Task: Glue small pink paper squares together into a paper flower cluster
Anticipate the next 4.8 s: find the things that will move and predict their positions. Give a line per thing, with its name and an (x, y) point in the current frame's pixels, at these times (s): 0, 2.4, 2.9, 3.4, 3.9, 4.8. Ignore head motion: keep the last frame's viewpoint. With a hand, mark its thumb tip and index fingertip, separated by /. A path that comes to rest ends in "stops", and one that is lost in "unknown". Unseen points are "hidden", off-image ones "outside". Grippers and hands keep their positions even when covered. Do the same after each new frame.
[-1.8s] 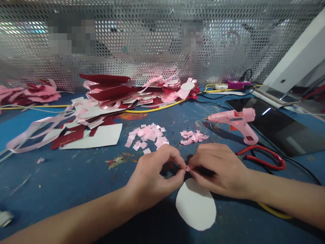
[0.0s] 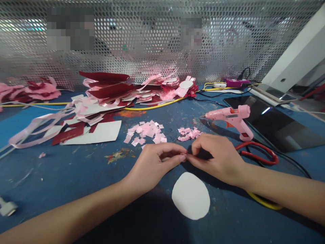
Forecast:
left hand: (185, 157)/(188, 156) (185, 117)/(187, 117) (164, 109)/(169, 111) (170, 95)/(176, 98) (151, 125)/(152, 127) (170, 123)/(171, 123)

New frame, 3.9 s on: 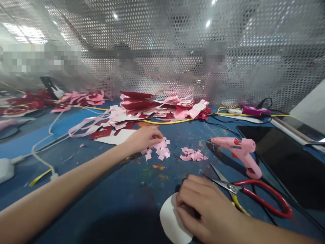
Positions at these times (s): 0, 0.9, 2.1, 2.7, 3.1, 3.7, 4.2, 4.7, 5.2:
left hand: (161, 139)/(162, 140) (177, 140)/(178, 140) (168, 142)/(161, 145) (163, 139)/(157, 144) (162, 155)/(156, 156) (158, 183)/(156, 181) (161, 210)/(166, 206) (162, 201)/(167, 186) (164, 181)/(162, 162)
right hand: (181, 206)/(186, 215) (180, 210)/(180, 210) (180, 210)/(179, 210) (180, 211)/(179, 211) (172, 216)/(172, 176) (156, 177)/(156, 155) (180, 151)/(168, 149) (168, 142)/(158, 137) (265, 136)/(279, 121)

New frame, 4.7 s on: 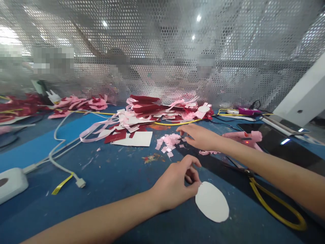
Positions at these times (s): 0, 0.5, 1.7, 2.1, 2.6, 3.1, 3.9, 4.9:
pink hot glue gun: (246, 138) (246, 138) (260, 171) (252, 179) (250, 179) (249, 179) (248, 180) (246, 180)
small pink paper piece: hidden hidden (203, 150) (206, 151) (206, 152) stops
left hand: (199, 185)/(201, 171) (197, 167)/(192, 152) (203, 149)/(192, 138) (205, 150)/(194, 138) (204, 152)/(194, 140) (205, 154)/(197, 141) stops
right hand: (188, 137)/(178, 134) (273, 122)/(282, 110) (253, 161)/(245, 157) (251, 166)/(241, 166) (250, 166)/(241, 167) (248, 165)/(241, 168) stops

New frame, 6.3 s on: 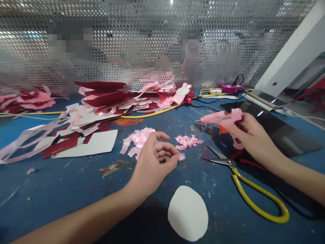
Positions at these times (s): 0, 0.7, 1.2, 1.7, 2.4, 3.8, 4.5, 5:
pink hot glue gun: (224, 121) (225, 125) (230, 109) (248, 59) (206, 110) stops
small pink paper piece: (182, 157) (181, 159) (182, 160) (182, 159) (182, 157) (184, 161) (185, 169) (184, 170)
left hand: (180, 156)/(167, 142) (180, 159)/(170, 143) (180, 158)/(171, 144) (180, 159)/(170, 144) (180, 156)/(168, 142) (181, 160)/(176, 148) (179, 169)/(184, 155) (178, 169)/(181, 156)
right hand: (225, 124)/(227, 117) (225, 135)/(234, 121) (241, 120)/(244, 113) (223, 94)/(225, 87) (223, 114)/(229, 109) (190, 161)/(190, 164) (189, 167)/(189, 170) (191, 169)/(191, 165)

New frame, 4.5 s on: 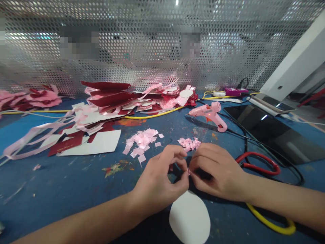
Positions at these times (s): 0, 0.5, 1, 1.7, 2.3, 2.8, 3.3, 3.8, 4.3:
small pink paper piece: (188, 172) (188, 173) (189, 170) (190, 174) (192, 177) (191, 167) (183, 154) (186, 158) hidden
left hand: (182, 171)/(187, 158) (181, 172)/(184, 159) (181, 169)/(183, 156) (182, 172)/(187, 161) (184, 177)/(190, 172) (192, 176)/(197, 161) (183, 158)/(185, 153) (178, 154)/(182, 136) (172, 157)/(181, 148)
right hand: (192, 171)/(192, 174) (194, 173)/(194, 169) (193, 170)/(191, 168) (193, 172)/(193, 174) (195, 177)/(193, 178) (196, 166)/(200, 170) (192, 174)/(203, 179) (190, 172)/(195, 174) (189, 171)/(186, 153)

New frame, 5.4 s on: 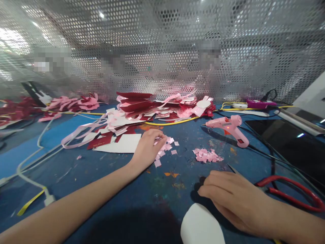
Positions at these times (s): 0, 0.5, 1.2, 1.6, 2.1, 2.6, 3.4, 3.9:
pink hot glue gun: (227, 127) (227, 127) (227, 127) (227, 127) (227, 127) (226, 125) (228, 189) (227, 187)
small pink paper piece: hidden hidden hidden hidden (171, 140) (177, 142) (184, 155) (186, 158)
left hand: (164, 139)/(165, 142) (167, 140)/(166, 145) (170, 143)/(168, 145) (167, 136)/(168, 140) (170, 139)/(169, 141) (174, 141)/(174, 140) (186, 156)/(183, 156) (186, 159)/(184, 160)
right hand: (216, 195)/(201, 197) (214, 195)/(199, 198) (214, 198)/(198, 199) (211, 198)/(198, 199) (224, 183)/(211, 181) (226, 136)/(227, 129) (234, 173)/(221, 172) (229, 170)/(228, 176)

